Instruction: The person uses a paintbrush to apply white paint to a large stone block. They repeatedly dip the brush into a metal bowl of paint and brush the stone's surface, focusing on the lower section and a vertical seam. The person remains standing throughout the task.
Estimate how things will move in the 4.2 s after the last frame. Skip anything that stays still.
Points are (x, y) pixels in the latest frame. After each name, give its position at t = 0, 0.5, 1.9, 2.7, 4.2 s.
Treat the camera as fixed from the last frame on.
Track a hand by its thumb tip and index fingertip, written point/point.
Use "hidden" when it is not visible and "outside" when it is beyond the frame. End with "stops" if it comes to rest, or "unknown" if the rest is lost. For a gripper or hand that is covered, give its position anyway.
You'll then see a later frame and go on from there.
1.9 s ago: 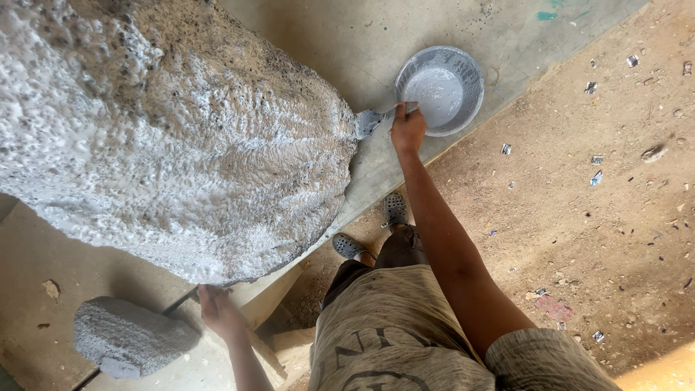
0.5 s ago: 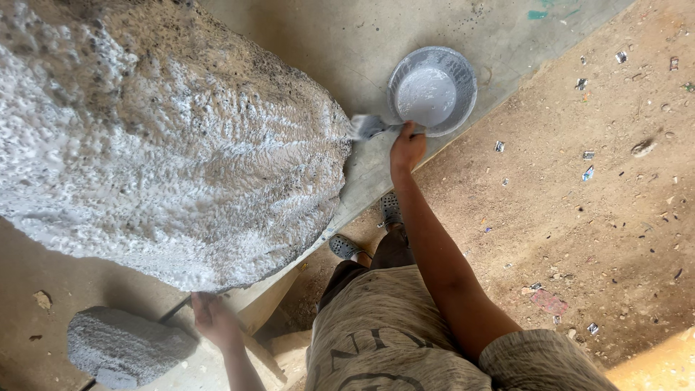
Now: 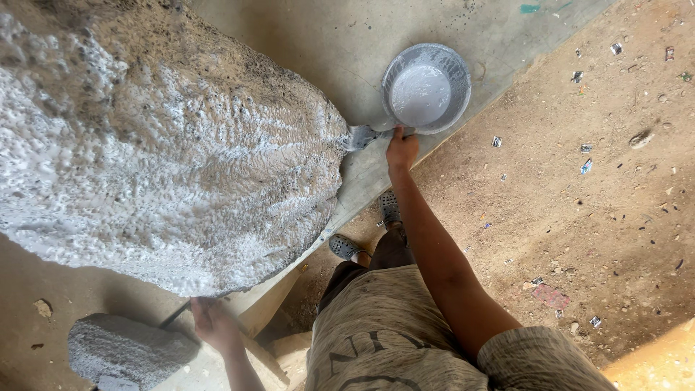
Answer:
paint-covered grey paintbrush: (375, 135) (382, 132) (375, 149) (371, 154) (378, 154)
right hand: (400, 123)/(397, 139) (410, 125)/(402, 135) (400, 149)/(393, 150) (398, 150)/(390, 153) (408, 151)/(398, 155)

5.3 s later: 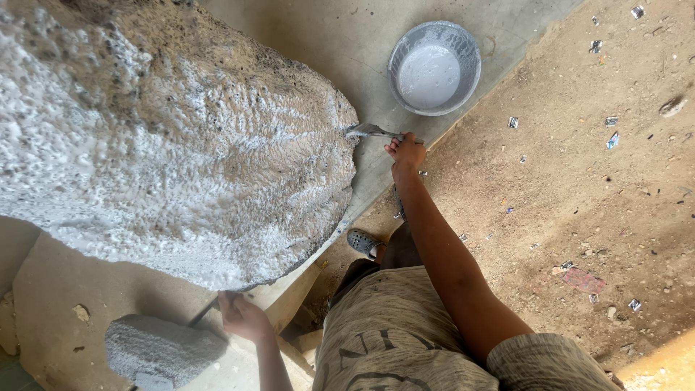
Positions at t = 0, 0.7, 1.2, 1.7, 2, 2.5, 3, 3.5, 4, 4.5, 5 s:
paint-covered grey paintbrush: (379, 133) (382, 130) (378, 134) (388, 136) (380, 142) (391, 137) (389, 138) (389, 137) (383, 134) (381, 140) (386, 154)
right hand: (408, 133)/(399, 133) (411, 137)/(403, 137) (408, 132)/(399, 134) (415, 137)/(403, 140) (410, 140)/(401, 142) (417, 140)/(406, 142) (418, 134)/(409, 137) (418, 129)/(408, 136) (412, 128)/(403, 132) (406, 131)/(398, 134) (410, 147)/(402, 151)

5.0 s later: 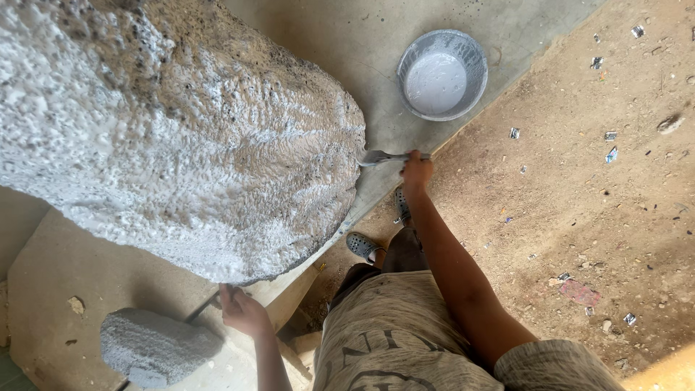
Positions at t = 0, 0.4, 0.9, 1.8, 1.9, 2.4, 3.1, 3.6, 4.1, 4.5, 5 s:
paint-covered grey paintbrush: (390, 156) (389, 170) (394, 151) (386, 160) (384, 165) (387, 152) (386, 152) (382, 160) (384, 161) (396, 143) (385, 163)

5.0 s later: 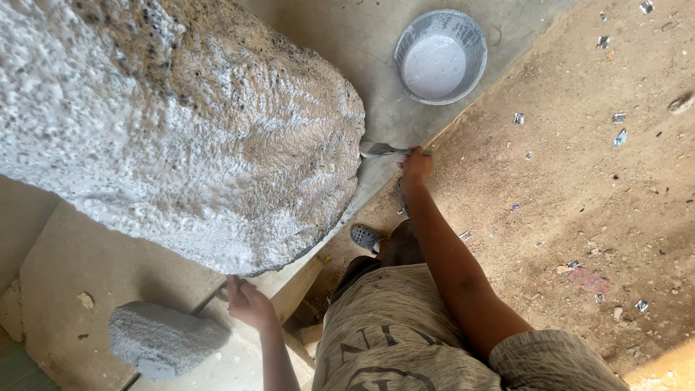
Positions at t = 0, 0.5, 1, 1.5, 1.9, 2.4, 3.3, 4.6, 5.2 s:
paint-covered grey paintbrush: (390, 150) (389, 159) (388, 165) (382, 197) (387, 206) (387, 202) (367, 228) (398, 231) (371, 174)
left hand: (242, 287)/(230, 276) (242, 287)/(231, 276) (242, 281)/(231, 271) (246, 282)/(232, 271) (249, 282)/(234, 266) (255, 280)/(243, 264) (254, 274)/(233, 261) (267, 286)/(248, 267) (265, 277)/(251, 262)
right hand: (418, 146)/(412, 147) (414, 147)/(407, 152) (418, 152)/(408, 156) (405, 181)/(397, 187) (411, 197)/(405, 207) (413, 198)/(405, 201) (391, 210)/(383, 217) (428, 243)/(414, 239) (413, 197)/(400, 182)

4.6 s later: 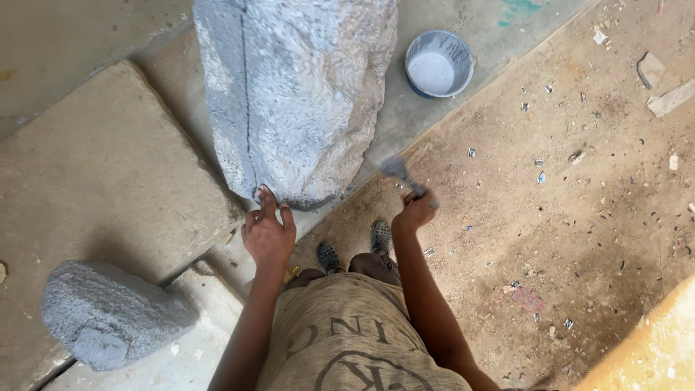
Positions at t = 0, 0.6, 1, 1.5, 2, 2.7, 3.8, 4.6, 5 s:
paint-covered grey paintbrush: (405, 179) (412, 85) (412, 90) (412, 78) (399, 35) (417, 61) (374, 201) (352, 217) (367, 210)
left hand: (283, 208)/(264, 188) (279, 203)/(265, 188) (278, 199)/(264, 182) (277, 199)/(264, 179) (305, 202)/(280, 183) (313, 206)/(293, 186) (311, 209)/(290, 184) stops
right hand: (431, 190)/(419, 186) (447, 103)/(434, 95) (448, 102)/(435, 94) (446, 81)/(431, 77) (432, 29)/(418, 30) (454, 64)/(437, 60) (403, 205)/(391, 204) (393, 216)/(379, 218) (396, 214)/(384, 213)

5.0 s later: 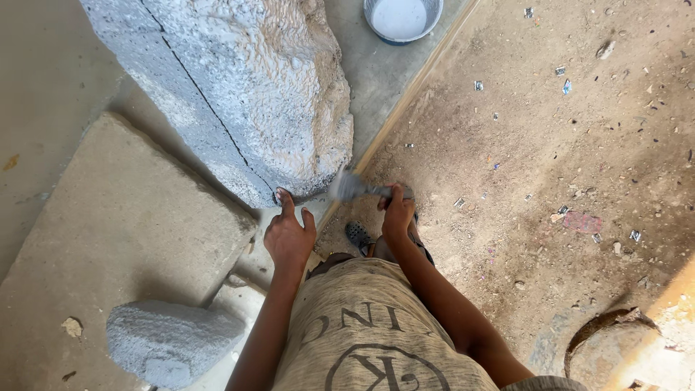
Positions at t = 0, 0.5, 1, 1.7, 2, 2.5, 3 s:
paint-covered grey paintbrush: (367, 190) (368, 191) (406, 134) (382, 8) (360, 11) (349, 16) outside
left hand: (304, 211)/(281, 191) (303, 212)/(283, 193) (306, 209)/(288, 187) (231, 203)/(214, 197) (236, 195)/(225, 195) (234, 199)/(228, 197) (272, 184)/(266, 187)
right hand: (397, 185)/(385, 188) (401, 186)/(388, 188) (441, 143)/(430, 137) (414, 15)/(405, 4) (393, 12)/(385, 4) (376, 17)/(369, 9) outside

